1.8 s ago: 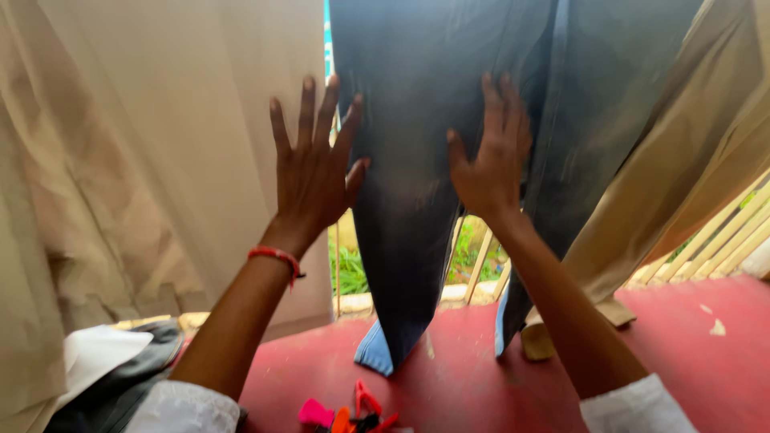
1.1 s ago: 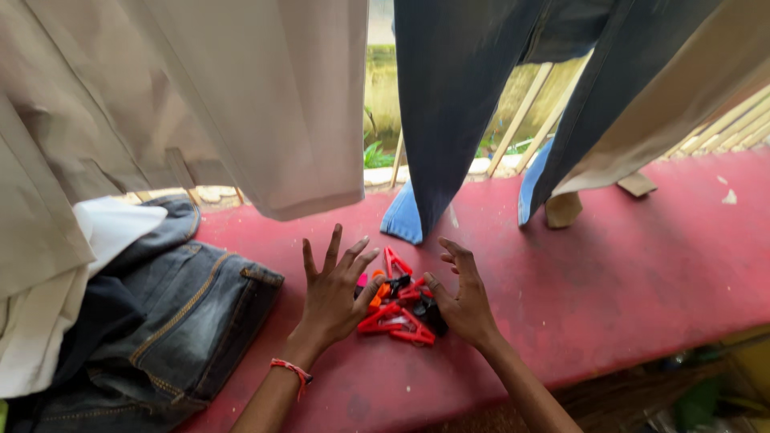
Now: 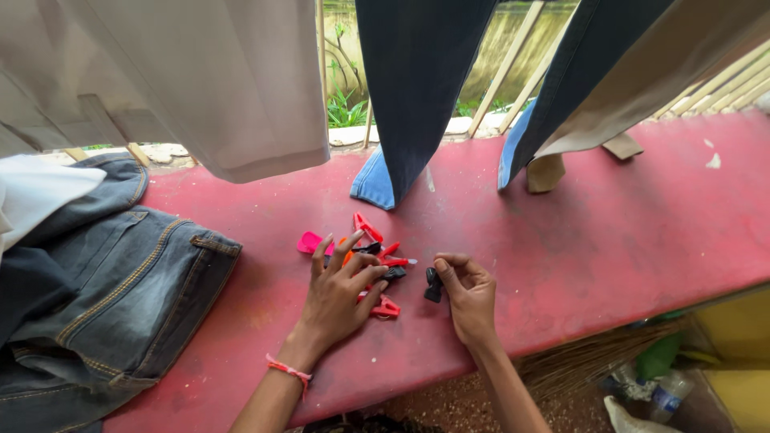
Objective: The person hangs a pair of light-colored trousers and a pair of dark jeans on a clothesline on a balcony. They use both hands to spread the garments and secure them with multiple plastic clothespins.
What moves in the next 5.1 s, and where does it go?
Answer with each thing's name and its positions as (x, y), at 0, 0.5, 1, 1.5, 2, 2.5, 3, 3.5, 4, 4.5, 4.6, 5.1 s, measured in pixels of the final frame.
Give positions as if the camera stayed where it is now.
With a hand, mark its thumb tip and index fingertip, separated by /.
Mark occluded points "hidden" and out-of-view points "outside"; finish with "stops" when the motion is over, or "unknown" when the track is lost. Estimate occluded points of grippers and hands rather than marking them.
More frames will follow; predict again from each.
black plastic clothespin: (433, 285) (421, 257) (358, 86) outside outside hidden hidden hidden outside outside outside outside
left hand: (383, 284)/(384, 271) (355, 265)/(353, 249) (189, 41)/outside outside unknown
right hand: (439, 263)/(437, 257) (429, 256)/(429, 239) (372, 95)/(374, 68) outside unknown

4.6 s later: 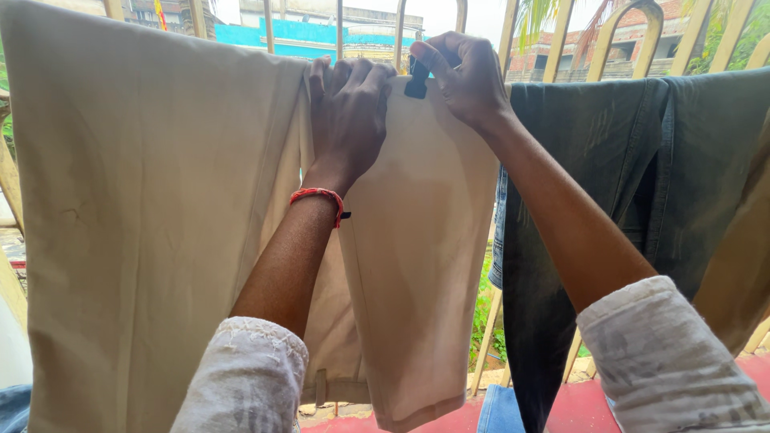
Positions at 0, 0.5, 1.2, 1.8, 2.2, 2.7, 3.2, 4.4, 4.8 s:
left hand: (386, 83)/(391, 73) (380, 89)/(381, 68) (386, 112)/(384, 65) (379, 310)/(368, 264) outside/(385, 404) outside outside outside outside
right hand: (415, 46)/(421, 52) (426, 98)/(437, 60) (429, 85)/(427, 57) (414, 295)/(409, 258) outside/(432, 418) outside outside outside outside

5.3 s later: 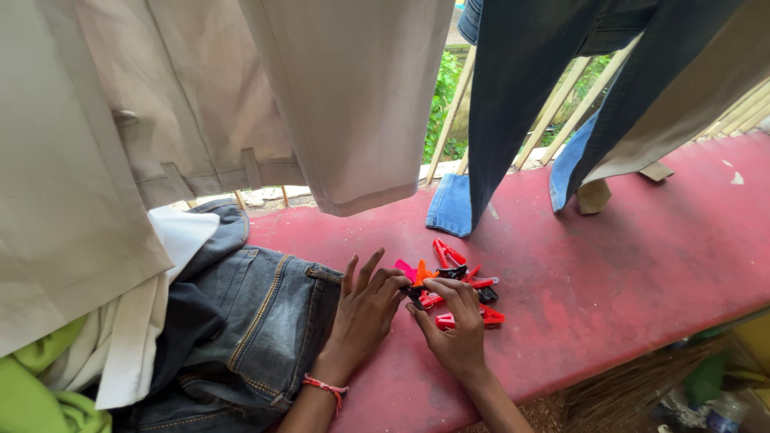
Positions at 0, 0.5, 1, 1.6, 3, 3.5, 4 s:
black plastic clothespin: (415, 295) (402, 292) (340, 260) outside hidden hidden hidden
left hand: (403, 294)/(406, 281) (367, 288)/(364, 266) (319, 249)/(315, 226) outside outside outside outside
right hand: (414, 306)/(429, 281) (401, 304)/(416, 281) (348, 276)/(364, 246) (178, 8)/outside unknown

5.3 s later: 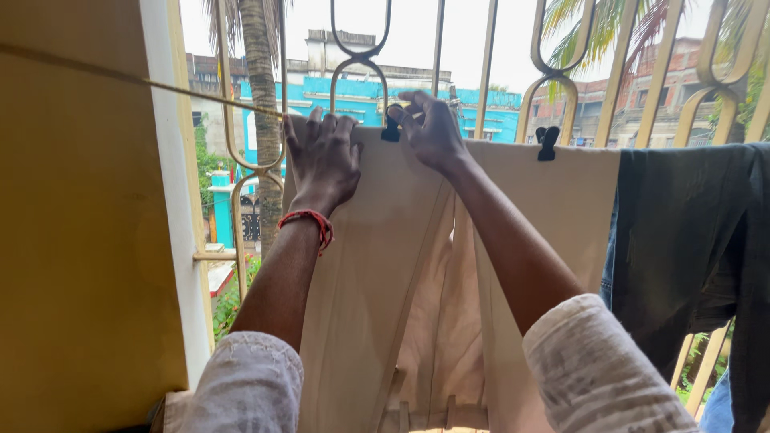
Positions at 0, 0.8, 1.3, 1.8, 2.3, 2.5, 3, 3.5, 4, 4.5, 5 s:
left hand: (357, 147)/(352, 125) (363, 162)/(352, 104) (364, 167)/(358, 113) (365, 172)/(346, 110) (366, 167)/(349, 111) (370, 181)/(353, 128) (363, 234)/(349, 190) (326, 273)/(270, 229) (312, 382)/(265, 341) outside/(288, 420) outside
right hand: (390, 111)/(401, 98) (399, 115)/(409, 138) (399, 126)/(412, 128) (402, 133)/(419, 136) (420, 156)/(438, 111) (423, 166)/(442, 117) (408, 225)/(418, 183) (393, 270)/(411, 231) (384, 376)/(415, 333) outside outside

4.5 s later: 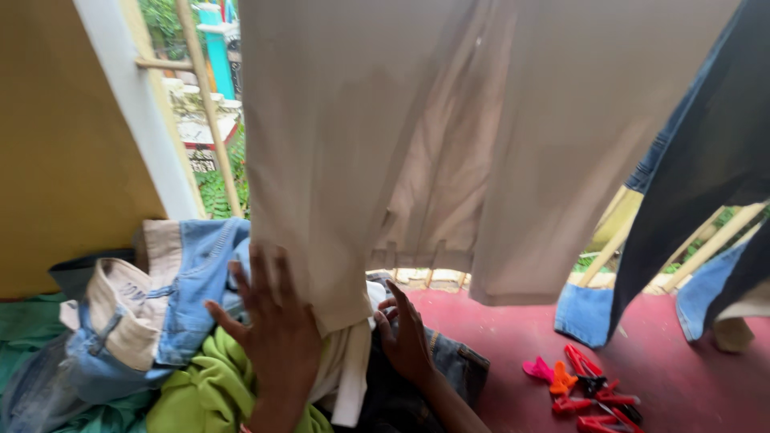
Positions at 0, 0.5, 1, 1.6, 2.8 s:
left hand: (309, 310)/(278, 253) (434, 360)/(411, 324) (579, 398)/(564, 345) (594, 393)/(572, 345) outside
right hand: (379, 315)/(389, 281) (456, 362)/(454, 334) (623, 370)/(616, 355) (636, 379)/(629, 371) outside

